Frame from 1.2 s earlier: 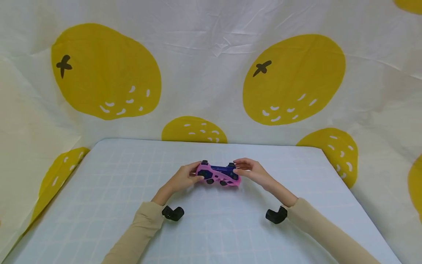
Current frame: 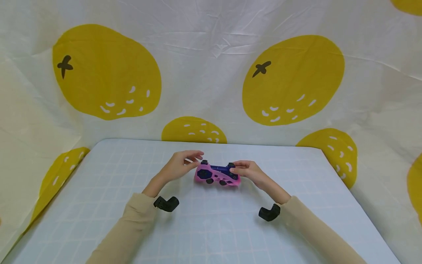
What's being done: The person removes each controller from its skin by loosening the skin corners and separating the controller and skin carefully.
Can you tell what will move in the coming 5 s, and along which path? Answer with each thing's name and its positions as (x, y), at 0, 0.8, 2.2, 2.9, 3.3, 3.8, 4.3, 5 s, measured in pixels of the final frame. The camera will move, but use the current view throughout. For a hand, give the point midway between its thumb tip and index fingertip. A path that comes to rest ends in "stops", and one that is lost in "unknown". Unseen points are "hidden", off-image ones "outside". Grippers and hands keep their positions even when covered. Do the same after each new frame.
left hand: (201, 160) (212, 159) (215, 170) (213, 171) stops

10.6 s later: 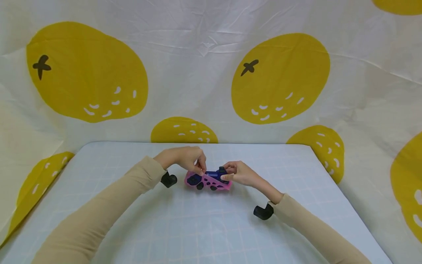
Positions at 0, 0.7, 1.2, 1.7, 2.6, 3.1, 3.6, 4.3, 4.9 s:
left hand: (201, 177) (198, 173) (197, 173) (197, 173) (193, 171) (188, 173) (189, 174) (186, 177) (184, 181)

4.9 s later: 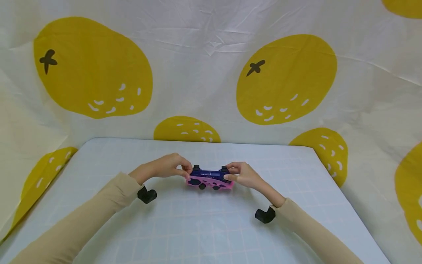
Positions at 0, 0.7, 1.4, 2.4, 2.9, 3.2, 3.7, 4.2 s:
left hand: (188, 180) (185, 183) (184, 186) (183, 191) (184, 188) (185, 186) (184, 186) (178, 182)

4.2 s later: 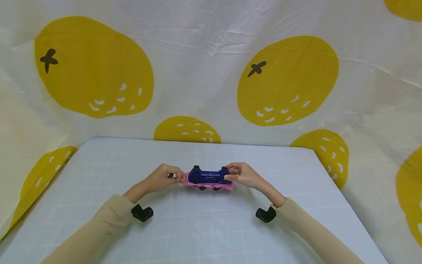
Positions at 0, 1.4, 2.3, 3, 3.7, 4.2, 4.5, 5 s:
dark blue game controller: (210, 177) (210, 175) (210, 173) (209, 171) stops
pink silicone controller skin: (209, 186) (209, 183) (209, 182) (209, 179) stops
left hand: (178, 183) (189, 170) (195, 169) (195, 167) stops
right hand: (224, 174) (224, 172) (224, 170) (226, 165) (225, 173) (223, 176) stops

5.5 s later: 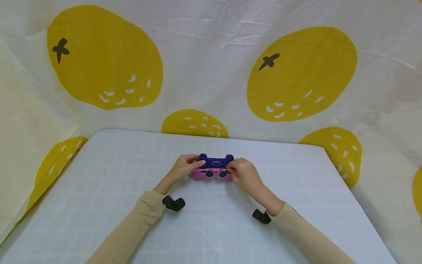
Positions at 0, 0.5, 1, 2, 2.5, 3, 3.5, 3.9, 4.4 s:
right hand: (230, 171) (227, 171) (224, 172) (225, 179) (226, 181) (226, 177) (230, 174) (235, 165) (230, 160)

